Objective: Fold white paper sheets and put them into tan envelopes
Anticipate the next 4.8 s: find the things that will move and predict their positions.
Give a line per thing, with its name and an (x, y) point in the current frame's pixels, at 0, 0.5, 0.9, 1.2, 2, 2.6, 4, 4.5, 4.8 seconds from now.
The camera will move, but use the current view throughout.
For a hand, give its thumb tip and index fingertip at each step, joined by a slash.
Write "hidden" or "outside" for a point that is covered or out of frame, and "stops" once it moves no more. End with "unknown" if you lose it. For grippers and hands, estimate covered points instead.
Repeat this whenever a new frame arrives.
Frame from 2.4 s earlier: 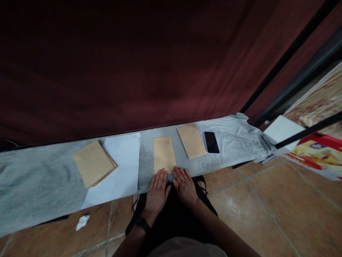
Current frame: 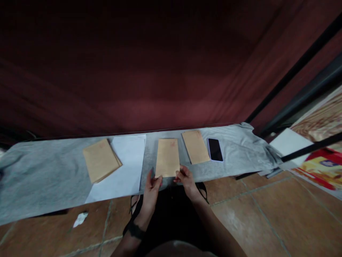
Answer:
right hand: (176, 171)/(176, 168) (176, 173)/(174, 171) (176, 180)/(171, 171) (176, 177)/(171, 168) (175, 175)/(174, 177) (176, 181)/(175, 169) stops

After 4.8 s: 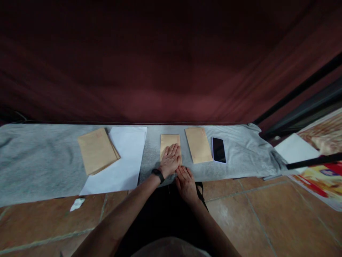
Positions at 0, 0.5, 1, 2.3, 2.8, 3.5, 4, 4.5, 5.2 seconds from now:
tan envelope: (170, 151) (170, 153) (170, 152) (185, 143) (198, 143) (198, 145) (201, 144) (200, 146) (202, 147)
left hand: (179, 157)/(181, 148) (182, 146)/(181, 138) (177, 159)/(181, 151) (171, 167)/(168, 159) (185, 159)/(185, 151) (196, 156)/(196, 154) unknown
right hand: (177, 179)/(175, 169) (177, 179)/(175, 167) (176, 180)/(174, 170) (197, 160)/(198, 155) (206, 162)/(207, 156) (206, 170)/(208, 159) (210, 167)/(210, 158) (202, 171)/(201, 161) (187, 176)/(187, 166)

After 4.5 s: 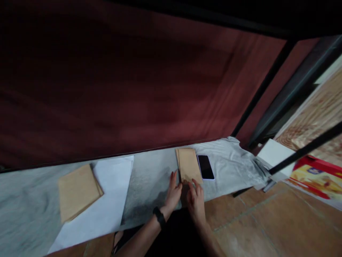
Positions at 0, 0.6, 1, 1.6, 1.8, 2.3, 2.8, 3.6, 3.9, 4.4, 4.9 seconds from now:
tan envelope: (78, 191) (77, 191) (64, 197) (60, 195) (60, 196) stops
white paper sheet: (106, 196) (106, 196) (106, 196) (106, 196) (107, 197) (107, 189) (153, 185) (158, 181) stops
left hand: (180, 186)/(178, 173) (78, 208)/(58, 212) (62, 215)/(50, 220) (49, 212)/(39, 219) unknown
right hand: (191, 194)/(189, 183) (178, 203)/(177, 191) (178, 203)/(177, 191) (170, 204)/(167, 193) (122, 234)/(117, 217) (118, 210)/(107, 211) (177, 207)/(170, 203) (178, 204)/(167, 195) (163, 195)/(162, 183) (162, 195)/(162, 184) (154, 171)/(156, 164)

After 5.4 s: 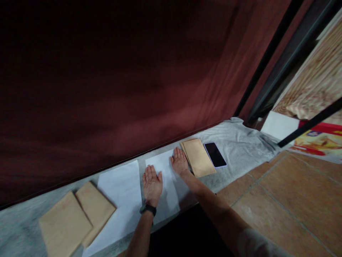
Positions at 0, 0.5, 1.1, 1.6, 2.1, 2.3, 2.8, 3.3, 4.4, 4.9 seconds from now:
white paper sheet: (168, 182) (167, 179) (168, 180) (169, 180) (168, 184) (172, 192) (169, 183) (168, 181) stops
left hand: (160, 174)/(151, 167) (159, 174)/(151, 167) (175, 203)/(168, 189) (167, 220)/(164, 205) (161, 231)/(167, 222) (161, 235)/(162, 222) (147, 211)/(149, 208) (151, 187)/(150, 191) (171, 195)/(168, 184) (168, 199)/(165, 186)
right hand: (171, 158)/(174, 149) (174, 187)/(176, 173) (178, 190)/(180, 176) (187, 210)/(181, 195) (196, 204)/(186, 204) (198, 211)/(190, 210) (198, 162)/(194, 147) (187, 185)/(187, 169) (186, 210)/(179, 196) (187, 210)/(180, 198)

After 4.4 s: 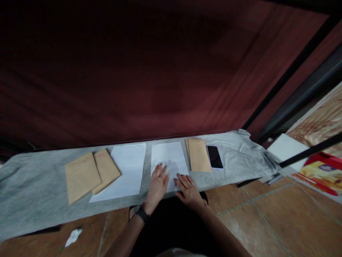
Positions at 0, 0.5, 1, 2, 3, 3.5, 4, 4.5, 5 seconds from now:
left hand: (168, 177)/(167, 167) (164, 180)/(164, 170) (160, 192)/(164, 183) (150, 187)/(150, 190) (150, 171)/(149, 174) (150, 171)/(149, 172) (168, 167)/(166, 160) (163, 168)/(162, 159) (162, 166)/(157, 158)
right hand: (177, 194)/(174, 180) (178, 193)/(174, 181) (181, 186)/(175, 183) (186, 181)/(183, 180) (183, 171)/(185, 163) (170, 171)/(171, 162) (170, 173)/(169, 163) (165, 164)/(165, 159) (173, 162)/(177, 154)

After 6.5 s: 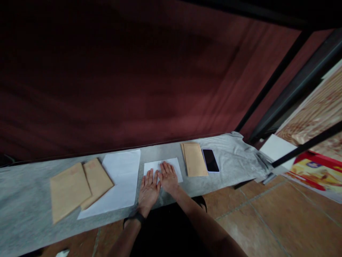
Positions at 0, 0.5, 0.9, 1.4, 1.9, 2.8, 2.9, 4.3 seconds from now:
left hand: (159, 183)/(157, 172) (160, 182)/(157, 172) (161, 182)/(157, 172) (161, 182)/(157, 172) (161, 182)/(157, 172) (170, 173)/(169, 165) (167, 172)/(166, 163) (160, 178)/(156, 168)
right hand: (161, 173)/(162, 164) (169, 171)/(173, 162) (170, 170)/(174, 161) (169, 170)/(174, 161) (169, 171)/(173, 162) (173, 175)/(174, 166) (172, 175)/(174, 165) (171, 167)/(175, 159)

